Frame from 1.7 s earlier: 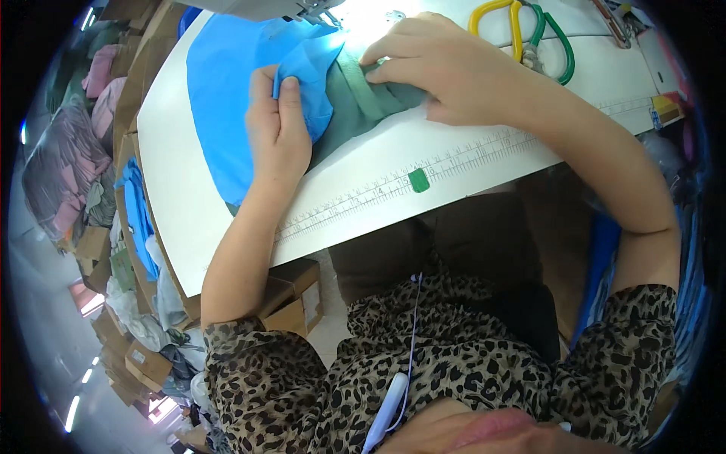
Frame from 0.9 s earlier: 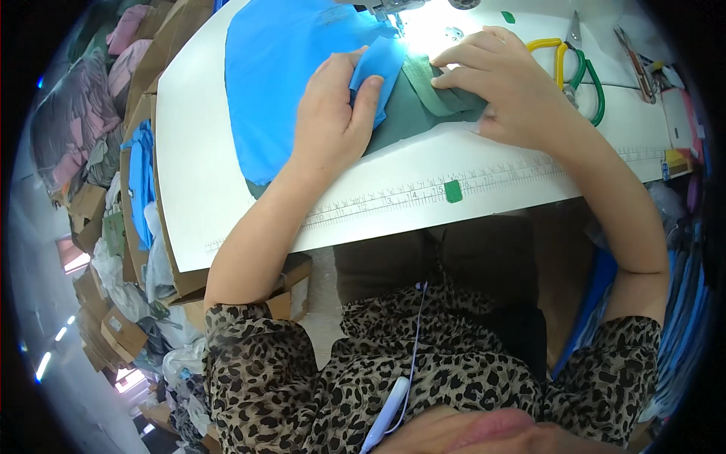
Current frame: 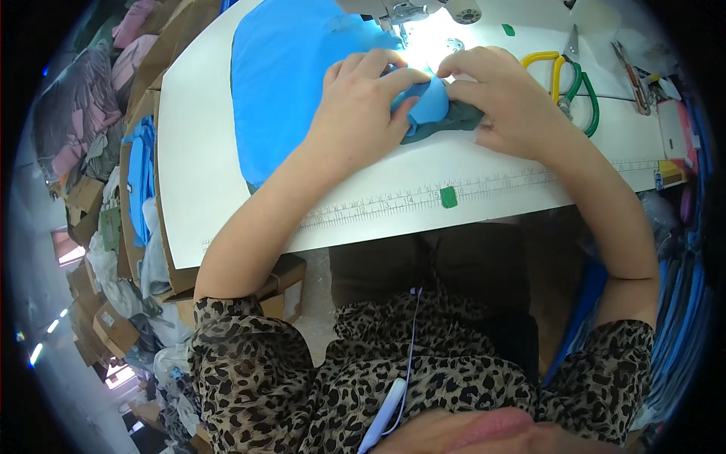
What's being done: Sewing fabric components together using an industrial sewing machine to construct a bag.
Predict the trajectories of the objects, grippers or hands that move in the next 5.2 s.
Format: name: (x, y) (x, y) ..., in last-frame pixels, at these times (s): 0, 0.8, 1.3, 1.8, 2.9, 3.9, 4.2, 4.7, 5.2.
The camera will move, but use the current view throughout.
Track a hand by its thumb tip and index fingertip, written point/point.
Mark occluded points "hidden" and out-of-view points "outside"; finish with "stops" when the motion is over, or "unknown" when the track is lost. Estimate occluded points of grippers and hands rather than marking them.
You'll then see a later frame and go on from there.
blue-lined green bag panel with zipper: (321, 82) (310, 84) (319, 67) (316, 69) (312, 64) (306, 62) stops
left hand: (407, 96)/(424, 79) (399, 93)/(409, 70) (406, 98)/(392, 81) (397, 89)/(369, 76) (370, 78)/(364, 62) (379, 84)/(384, 50) stops
right hand: (471, 114)/(451, 95) (456, 114)/(435, 87) (435, 111)/(427, 77) (442, 116)/(439, 80) (457, 89)/(444, 81) (437, 89)/(428, 84) (439, 102)/(427, 95) (443, 92)/(439, 87) (451, 85)/(441, 78)

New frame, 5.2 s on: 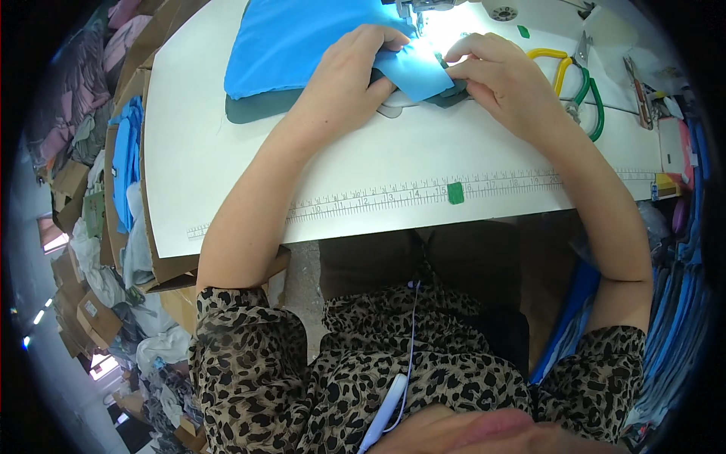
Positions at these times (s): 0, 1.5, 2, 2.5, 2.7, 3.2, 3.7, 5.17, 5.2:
left hand: (383, 74)/(400, 42) (404, 80)/(435, 64) (404, 72)/(431, 54) (406, 71)/(423, 60) (408, 71)/(420, 61) (403, 74)/(415, 59) (403, 73)/(428, 68) (416, 73)/(432, 55) (414, 73)/(430, 55)
right hand: (462, 81)/(452, 73) (476, 84)/(457, 80) (474, 80)/(453, 72) (470, 76)/(442, 65) (479, 81)/(454, 69) (477, 87)/(452, 77) (482, 79)/(457, 73) (458, 70)/(455, 65) (458, 72)/(451, 68)

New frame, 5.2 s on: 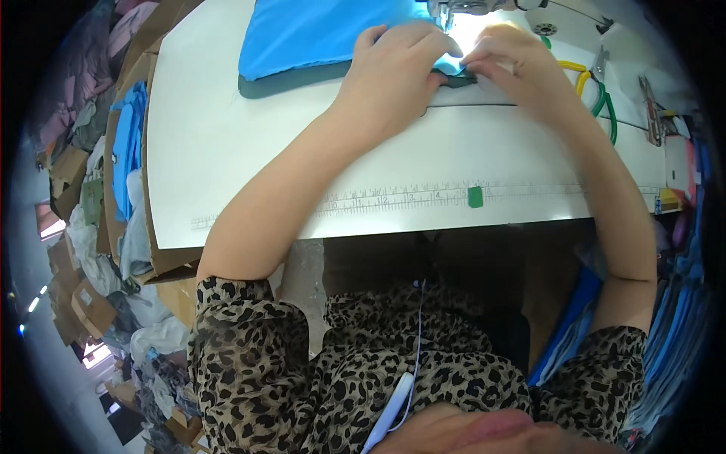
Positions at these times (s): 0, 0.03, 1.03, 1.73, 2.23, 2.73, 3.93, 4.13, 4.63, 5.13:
blue-lined green bag panel with zipper: (327, 27) (328, 28) (328, 19) (333, 19) (330, 19) (334, 19) (323, 23) (324, 22) (317, 21) (325, 11)
left hand: (435, 71)/(453, 53) (434, 71)/(452, 53) (421, 50)/(438, 49) (423, 57)/(437, 55) (422, 56)/(435, 50) (422, 60)/(434, 56) (428, 75)/(445, 65) (430, 72)/(443, 62) (415, 62)/(425, 54) (408, 51)/(425, 44)
right hand: (478, 70)/(475, 65) (477, 73)/(471, 68) (486, 71)/(465, 62) (499, 61)/(480, 60) (494, 71)/(463, 64) (495, 70)/(469, 64) (498, 64)/(472, 59) (499, 58)/(476, 56) (495, 60)/(470, 44) (499, 52)/(475, 42)

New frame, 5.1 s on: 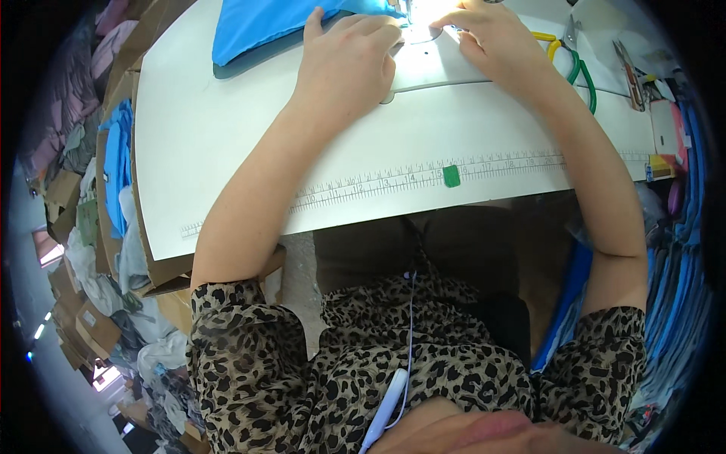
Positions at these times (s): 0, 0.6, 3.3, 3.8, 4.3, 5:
blue-lined green bag panel with zipper: (289, 16) (250, 43) hidden hidden hidden hidden
green fabric panel with gray backing: hidden hidden (152, 207) (112, 247) (165, 132) (283, 114)
left hand: (375, 46)/(392, 37) (316, 53)/(314, 45) (142, 226)/(134, 238) (100, 229)/(101, 233) (193, 106)/(193, 107) (282, 189)/(267, 158)
right hand: (468, 37)/(443, 29) (451, 33)/(434, 25) unknown

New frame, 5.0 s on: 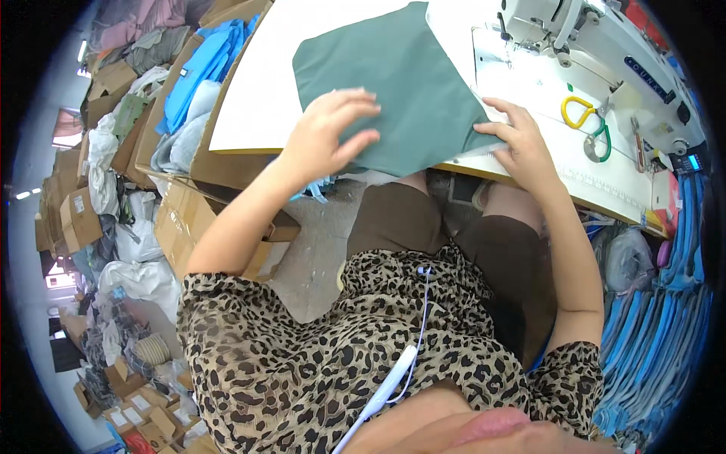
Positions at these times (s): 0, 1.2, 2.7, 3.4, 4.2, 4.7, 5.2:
green fabric panel with gray backing: (388, 93) (415, 112) stops
green zipper strip: hidden hidden hidden hidden (644, 269) (515, 215) (439, 124)
left hand: (375, 140)/(376, 110) (438, 247)/(446, 238) (273, 193)/(264, 190) (285, 196)/(280, 199) (315, 200)/(315, 193) (492, 175)/(500, 158) (450, 16)/(443, 9)
right hand: (499, 146)/(483, 120) (564, 240)/(565, 232) (559, 235)/(558, 228) (621, 223)/(623, 219) (654, 264)/(659, 256) (508, 189)/(524, 188) (461, 99)/(443, 78)

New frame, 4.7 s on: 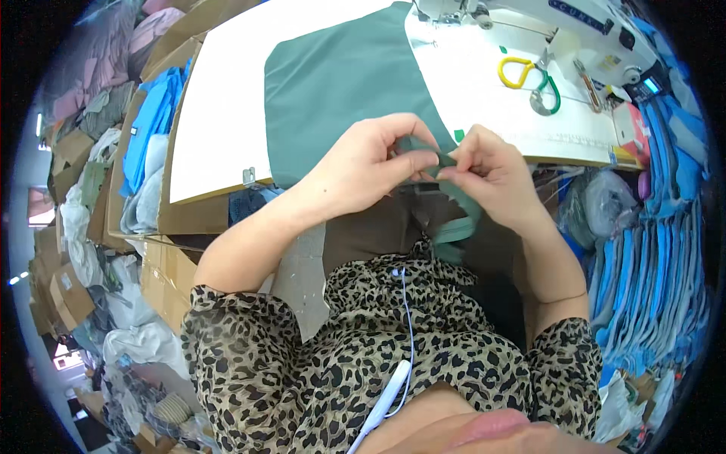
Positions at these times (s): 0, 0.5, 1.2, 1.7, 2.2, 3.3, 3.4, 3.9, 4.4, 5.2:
green fabric panel with gray backing: (346, 102) (346, 102) (374, 150) (394, 155) (395, 161) (394, 161) (394, 160) (398, 159) (405, 163) (396, 166)
green zipper strip: (462, 197) (372, 130) (385, 122) (439, 133) (435, 142) (430, 143) (431, 142) (436, 144) (447, 144) (438, 144)
left hand: (427, 166)/(433, 147) (361, 22)/(354, 16) (380, 49)/(403, 39) (406, 79)/(420, 64) (409, 86)/(418, 68) (413, 89)/(417, 63) (413, 89)/(418, 61) (420, 89)/(413, 43) (427, 113)/(430, 79) (419, 106)/(428, 80)
right hand: (449, 174)/(465, 169) (384, 101)/(362, 86) (421, 82)/(404, 75) (458, 112)/(436, 107) (458, 118)/(434, 111) (458, 109)/(430, 95) (457, 107)/(430, 93) (447, 89)/(432, 81) (458, 110)/(446, 105) (455, 116)/(442, 107)

